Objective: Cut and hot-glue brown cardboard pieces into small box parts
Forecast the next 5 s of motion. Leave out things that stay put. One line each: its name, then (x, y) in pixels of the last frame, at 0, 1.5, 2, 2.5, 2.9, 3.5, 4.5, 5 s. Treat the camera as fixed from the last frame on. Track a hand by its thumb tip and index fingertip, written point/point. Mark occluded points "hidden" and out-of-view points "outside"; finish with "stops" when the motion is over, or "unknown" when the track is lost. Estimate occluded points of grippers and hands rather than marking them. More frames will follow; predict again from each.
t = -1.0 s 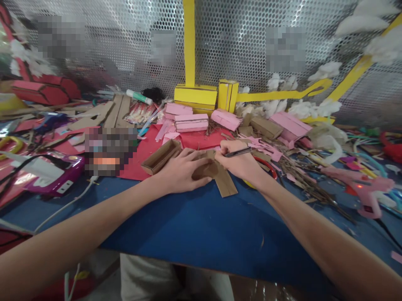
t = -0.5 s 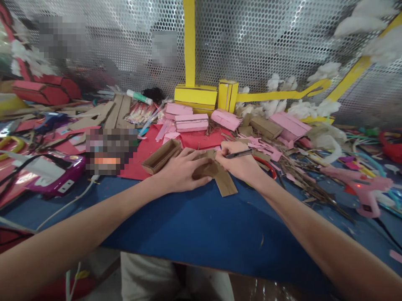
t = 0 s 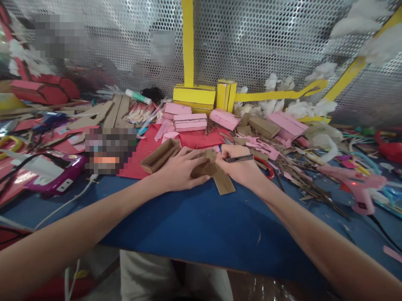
brown cardboard sheet: (212, 169) (212, 169) (212, 167) (212, 165) (211, 167) (208, 174) (205, 159) (208, 166)
metal craft knife: (237, 159) (241, 166) (254, 174) hidden hidden hidden hidden hidden
left hand: (209, 178)/(209, 162) (209, 179)/(211, 162) (209, 179)/(210, 157) (204, 182)/(210, 144) (208, 187)/(210, 141) (212, 177)/(204, 149) (194, 167)/(192, 179) (203, 179)/(196, 178)
right hand: (220, 158)/(228, 161) (222, 160)/(233, 165) (228, 164)/(241, 174) (239, 156)/(228, 153) (225, 162)/(222, 169) (226, 164)/(222, 174) (230, 163)/(226, 170) (225, 166)/(217, 168)

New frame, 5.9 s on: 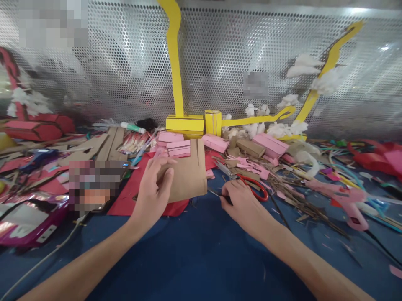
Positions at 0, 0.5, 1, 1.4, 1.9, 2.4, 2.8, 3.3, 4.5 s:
brown cardboard sheet: (185, 177) (191, 192) (203, 199) stops
metal craft knife: (217, 195) (246, 176) (259, 184) (241, 193) (237, 201) (229, 207) (231, 203) (234, 202) (239, 213)
left hand: (171, 169)/(175, 164) (182, 187)/(190, 177) (203, 219)/(204, 194) (204, 222)/(204, 193) (204, 222)/(205, 194) (204, 220)/(206, 194) stops
right hand: (226, 195)/(225, 198) (237, 176)/(230, 177) (236, 175)/(233, 182) (224, 187)/(220, 192) (222, 193)/(223, 200) (218, 197)/(223, 205) (218, 195)/(224, 202) (220, 196)/(226, 202) (223, 203)/(230, 212)

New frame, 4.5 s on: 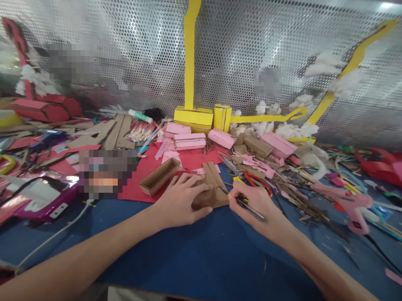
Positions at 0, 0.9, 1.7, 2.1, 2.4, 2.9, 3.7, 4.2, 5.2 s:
brown cardboard sheet: (209, 194) (210, 192) (214, 189) (219, 200) (215, 204) (205, 208) (211, 226) (207, 221) (201, 223)
metal craft knife: (246, 207) (256, 204) (258, 193) (256, 199) (255, 200) (249, 204) (255, 206) (263, 199) (249, 214)
left hand: (212, 210)/(213, 188) (211, 211)/(211, 185) (212, 217)/(208, 167) (218, 210)/(210, 177) (215, 198)/(202, 182) (212, 180)/(207, 188) (218, 195)/(209, 203) (214, 191)/(209, 197) (201, 170)/(183, 183)
right hand: (231, 196)/(237, 206) (239, 195)/(246, 203) (239, 179)/(232, 182) (234, 187)/(236, 200) (232, 190)/(236, 201) (226, 193)/(234, 203) (229, 193)/(241, 205) (245, 184)/(232, 177) (236, 209)/(231, 208)

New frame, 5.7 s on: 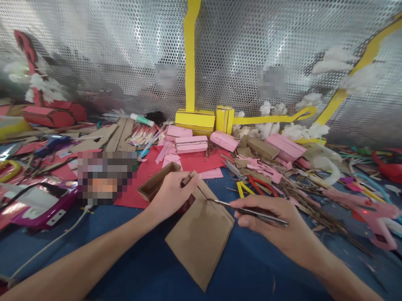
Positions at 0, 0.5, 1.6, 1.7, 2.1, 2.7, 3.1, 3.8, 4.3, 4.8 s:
brown cardboard sheet: (201, 234) (200, 234) (199, 236) (199, 236) (198, 238) (198, 240) (197, 240) (197, 242) (197, 246) (204, 265)
metal craft knife: (251, 213) (241, 214) (243, 206) (240, 206) (242, 208) (241, 209) (242, 212) (248, 221) (254, 230) (280, 262)
left hand: (201, 176)/(190, 192) (199, 177)/(186, 191) (201, 179)/(192, 194) (201, 179)/(191, 193) (202, 180)/(191, 194) (201, 181)/(190, 195) (202, 181)/(190, 194) (203, 182)/(192, 196) (204, 184)/(192, 198) (213, 197)/(203, 202)
right hand: (238, 216)/(231, 209) (228, 210)/(223, 211) (228, 206)/(231, 219) (229, 206)/(231, 220) (229, 207)/(231, 221) (224, 205)/(232, 222) (227, 207)/(234, 224) (231, 217)/(236, 233) (235, 225)/(242, 243) (268, 263)/(250, 243)

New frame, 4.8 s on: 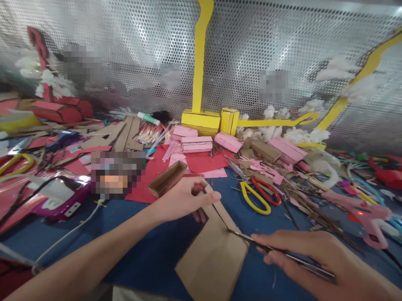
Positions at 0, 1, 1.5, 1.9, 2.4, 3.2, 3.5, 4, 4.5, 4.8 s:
brown cardboard sheet: (214, 255) (208, 201) (208, 202) (207, 203) (207, 204) (210, 200) (207, 193) (203, 194) stops
metal craft knife: (283, 254) (232, 203) (232, 203) (228, 199) (229, 202) (233, 212) (266, 219) (247, 194) (245, 198) (244, 200)
left hand: (222, 195)/(211, 200) (237, 178)/(221, 182) (238, 181)/(222, 186) (237, 180)/(222, 186) (237, 180)/(223, 188) (235, 178)/(220, 185) (225, 167)/(210, 176) (199, 171)/(198, 181) unknown
right hand: (272, 255)/(255, 237) (236, 211)/(229, 211) (241, 219)/(233, 204) (244, 223)/(232, 209) (244, 228)/(233, 212) (249, 235)/(237, 217) (272, 231)/(262, 225) (252, 203)/(243, 188) (248, 207)/(235, 192) (248, 208)/(232, 192)

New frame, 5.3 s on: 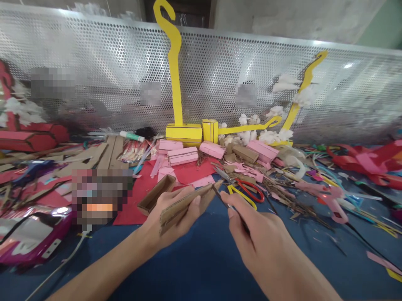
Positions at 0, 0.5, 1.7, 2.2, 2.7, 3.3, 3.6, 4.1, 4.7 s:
brown cardboard sheet: (187, 206) (188, 204) (215, 208) (212, 221) stops
metal craft knife: (225, 201) (218, 198) (238, 181) (220, 187) (227, 197) (227, 197) (227, 197) (227, 197) hidden
narrow brown cardboard strip: hidden hidden (169, 171) (189, 185) (215, 195) (202, 180) (200, 181) (193, 179) (181, 181)
yellow-handled scissors: (232, 190) (232, 190) (232, 190) (232, 190) (232, 190) (232, 190) (238, 191) (245, 183) (231, 203)
left hand: (196, 197)/(202, 205) (194, 197)/(206, 193) (182, 171)/(187, 181) (197, 187)/(200, 194) (208, 192)/(208, 196) (202, 187)/(195, 181) (202, 187)/(200, 176) (196, 179)/(192, 187) (201, 184)/(197, 185)
right hand: (233, 212)/(218, 200) (227, 209)/(213, 203) (225, 190)/(235, 201) (225, 187)/(219, 176) (232, 188)/(232, 191) (245, 189)/(246, 187) (248, 194)/(242, 186) (238, 185)/(240, 177) (227, 207)/(228, 186)

